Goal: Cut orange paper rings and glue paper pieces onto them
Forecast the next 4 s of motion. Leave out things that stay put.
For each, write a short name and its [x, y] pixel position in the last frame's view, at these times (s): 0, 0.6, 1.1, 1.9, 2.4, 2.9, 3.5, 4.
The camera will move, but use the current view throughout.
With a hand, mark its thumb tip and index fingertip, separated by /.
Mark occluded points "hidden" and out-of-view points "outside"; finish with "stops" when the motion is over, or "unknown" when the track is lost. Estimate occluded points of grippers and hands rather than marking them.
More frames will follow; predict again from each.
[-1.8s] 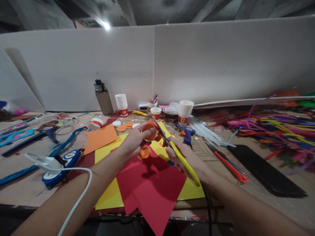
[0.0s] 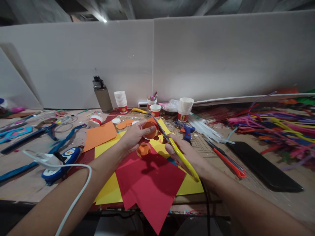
left hand: [157, 128]/[156, 126] [156, 129]/[157, 127] [153, 124]/[151, 123] [154, 123]/[150, 121] [158, 125]/[154, 124] stops

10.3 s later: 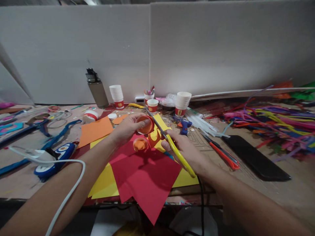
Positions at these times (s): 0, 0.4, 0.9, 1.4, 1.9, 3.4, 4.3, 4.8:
yellow and red handled scissors: [168, 138] [168, 138] [167, 138] [169, 138] [171, 138] [188, 144] stops
orange paper ring with base: [144, 125] [146, 127] [146, 127] [142, 124] [135, 121] [132, 118] [138, 122] [138, 121]
orange paper offcut: [155, 140] [155, 140] [156, 140] [155, 137] [155, 137] [148, 127] hidden hidden
left hand: [151, 121]/[150, 123] [153, 125]/[153, 125] [152, 125]/[151, 125] [146, 120]/[147, 120] [140, 121]/[138, 117] [134, 118]/[131, 115] [139, 120]/[136, 118] [139, 122]/[135, 117]

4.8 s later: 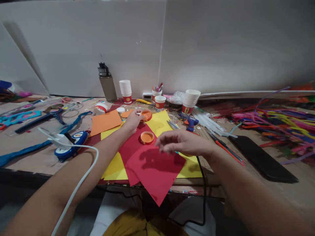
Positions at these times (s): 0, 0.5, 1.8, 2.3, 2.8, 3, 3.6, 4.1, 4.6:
orange paper ring with base: [146, 116] [149, 119] [157, 122] [164, 127] [167, 129] [168, 127] [161, 132] [164, 128] [163, 130]
orange paper ring with base: [147, 138] [154, 132] [155, 138] [155, 140] [156, 140] [155, 140] [144, 131] [147, 133] [149, 134]
left hand: [147, 117]/[143, 112] [149, 119]/[148, 115] [154, 121]/[154, 119] [161, 123]/[160, 121] [159, 145]/[159, 134] [157, 149]/[159, 137] [144, 137]/[148, 127] [157, 117]/[156, 121] [160, 123]/[159, 123]
right hand: [161, 150]/[157, 148] [161, 137]/[158, 138] [157, 138]/[159, 132] [163, 133]/[162, 121] [165, 134]/[167, 125] [167, 133]/[168, 123] [159, 138]/[164, 129] [160, 133]/[166, 124] [159, 137]/[163, 122]

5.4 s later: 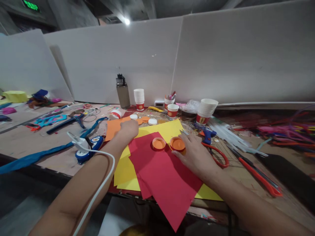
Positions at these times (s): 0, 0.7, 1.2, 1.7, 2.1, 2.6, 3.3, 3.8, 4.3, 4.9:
orange paper ring with base: [177, 144] [176, 146] [175, 147] [176, 142] [176, 145] [176, 145] [175, 145] [177, 132] [177, 136] [177, 135]
orange paper ring with base: [158, 144] [158, 144] [158, 144] [158, 144] [159, 142] [159, 141] [155, 130] [162, 129] stops
right hand: [175, 150]/[177, 139] [172, 152]/[175, 140] [172, 152]/[174, 140] [174, 147]/[177, 135] [173, 149]/[176, 137] [176, 144]/[178, 134] [175, 148]/[175, 143] [180, 138]/[177, 138] [176, 142]/[172, 138] [175, 146]/[173, 143]

